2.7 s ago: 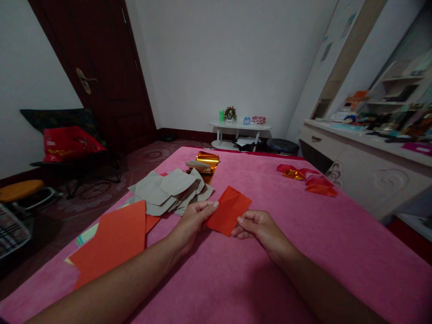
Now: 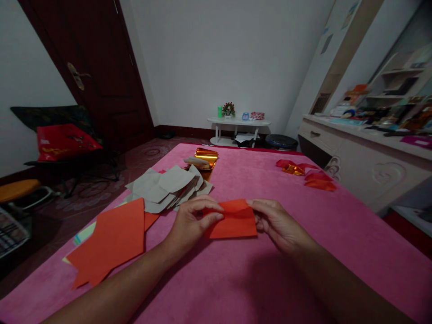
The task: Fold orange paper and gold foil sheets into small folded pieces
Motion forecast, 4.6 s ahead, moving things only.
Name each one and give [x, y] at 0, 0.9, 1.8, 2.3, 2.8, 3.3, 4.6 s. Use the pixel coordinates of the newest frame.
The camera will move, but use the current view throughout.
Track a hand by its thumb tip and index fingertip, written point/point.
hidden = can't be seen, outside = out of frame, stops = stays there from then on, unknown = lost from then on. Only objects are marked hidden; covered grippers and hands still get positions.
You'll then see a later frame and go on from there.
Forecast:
small creased orange paper: [234, 220] [234, 219] [233, 214] [231, 215] [231, 217] [237, 188] [235, 196]
left hand: [224, 215]/[225, 214] [219, 243]/[237, 224] [221, 221]/[214, 234] [216, 220]/[210, 230] [219, 227]/[209, 217] [232, 196]/[228, 195] [233, 200]/[234, 198]
right hand: [247, 201]/[247, 214] [266, 223]/[247, 208] [252, 225]/[257, 238] [251, 226]/[255, 233] [247, 226]/[248, 204] [244, 194]/[242, 191] [248, 200]/[250, 212]

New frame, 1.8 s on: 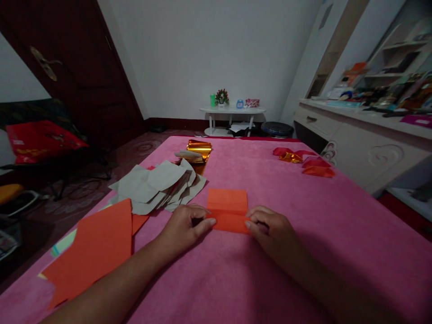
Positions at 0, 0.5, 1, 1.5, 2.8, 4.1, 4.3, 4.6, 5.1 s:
small creased orange paper: [228, 211] [227, 211] [227, 213] [232, 182] [230, 191] [240, 186] [232, 186] [225, 183] [222, 187]
left hand: [216, 219]/[208, 233] [211, 217]/[205, 228] [214, 224]/[203, 214] [226, 192]/[223, 190] [227, 196]/[229, 193] [233, 192]/[241, 203] [225, 189]/[234, 190] [216, 183]/[221, 190] [235, 194]/[235, 218]
right hand: [250, 221]/[256, 234] [249, 220]/[252, 228] [244, 220]/[245, 198] [239, 188]/[237, 185] [245, 194]/[247, 207] [231, 196]/[235, 209] unknown

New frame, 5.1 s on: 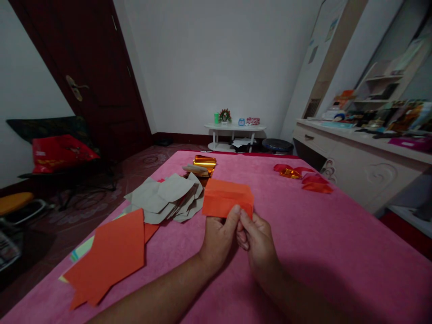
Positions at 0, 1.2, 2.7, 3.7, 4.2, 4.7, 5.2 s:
small creased orange paper: [228, 199] [207, 193] [238, 216] [239, 215] [240, 214] [238, 211] [236, 205]
left hand: [239, 206]/[240, 227] [201, 187]/[205, 195] [231, 202]/[227, 205] [234, 211]/[231, 197] [232, 206]/[231, 198] [230, 208]/[231, 202] [230, 206]/[230, 204]
right hand: [242, 210]/[240, 230] [267, 194]/[266, 206] [253, 199]/[253, 200] [252, 203]/[249, 198] [249, 204]/[248, 196] [249, 204]/[249, 202] [251, 204]/[251, 203]

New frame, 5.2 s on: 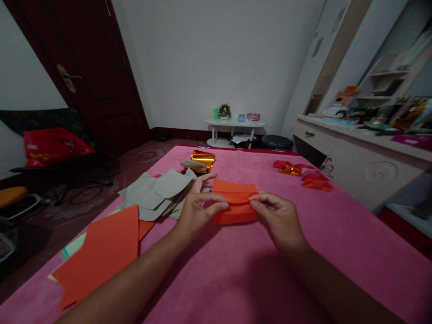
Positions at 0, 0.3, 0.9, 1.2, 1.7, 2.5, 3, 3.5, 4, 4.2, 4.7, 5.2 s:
small creased orange paper: [235, 202] [236, 211] [239, 210] [240, 211] [244, 207] [246, 210] [247, 218] [247, 234] [245, 233] [244, 233] [236, 238] [249, 232]
left hand: [229, 204]/[229, 201] [233, 211]/[238, 205] [230, 204]/[234, 208] [230, 204]/[234, 209] [226, 200]/[229, 203] [225, 200]/[226, 205] [225, 205]/[219, 207] [227, 224]/[241, 228] [229, 223]/[237, 224] [225, 221]/[233, 223] [233, 223]/[230, 227] [236, 230]/[236, 227]
right hand: [251, 202]/[250, 200] [250, 204]/[250, 203] [252, 202]/[253, 203] [253, 201]/[255, 200] [262, 194]/[265, 195] [265, 193]/[268, 195] [257, 199]/[265, 204] [254, 214]/[258, 214] [255, 214]/[255, 216] [254, 215]/[254, 216] [243, 224]/[240, 229] [259, 225]/[255, 228]

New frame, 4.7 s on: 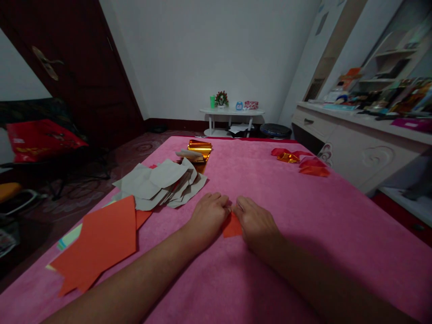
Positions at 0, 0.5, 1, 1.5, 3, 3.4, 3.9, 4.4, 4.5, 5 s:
small creased orange paper: [234, 224] [247, 218] [242, 219] [239, 210] [239, 217] [236, 206] [240, 200] [244, 218] [239, 210] [227, 177]
left hand: [231, 210]/[228, 213] [234, 216]/[234, 213] [234, 215]/[225, 202] [230, 199]/[227, 206] [248, 204]/[229, 205] [233, 195]/[216, 201] [229, 190]/[224, 190] [235, 196]/[234, 205] [230, 191]/[229, 202] [212, 176]/[216, 180]
right hand: [240, 210]/[237, 215] [256, 211]/[252, 213] [247, 205]/[248, 201] [246, 194]/[248, 198] [244, 206]/[243, 214] [243, 197]/[244, 208] [255, 189]/[258, 198] [241, 199]/[243, 208] [245, 195]/[247, 205] [249, 185]/[251, 194]

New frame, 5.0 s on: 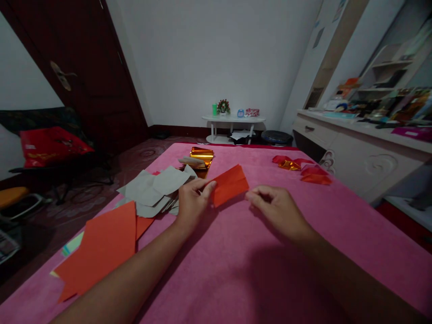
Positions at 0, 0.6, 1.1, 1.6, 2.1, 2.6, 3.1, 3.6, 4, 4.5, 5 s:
small creased orange paper: [229, 185] [240, 198] [230, 226] [237, 195] [237, 184] [244, 210] [234, 198] [240, 204] [238, 207] [239, 206] [236, 201]
left hand: [214, 184]/[217, 188] [240, 203]/[234, 187] [228, 190]/[216, 205] [219, 186]/[216, 182] [222, 187]/[225, 189] [234, 200]/[231, 204] [230, 198]/[222, 197] [234, 205]/[233, 184] [231, 204]/[229, 181] [230, 198]/[229, 185] [221, 190]/[225, 186]
right hand: [249, 194]/[252, 203] [244, 204]/[243, 208] [239, 217]/[250, 227] [254, 190]/[255, 197] [259, 198]/[250, 194] [250, 194]/[249, 186] [248, 211]/[244, 214] [252, 195]/[254, 197] [257, 194]/[256, 189] [252, 193]/[253, 195] [251, 195]/[254, 198]

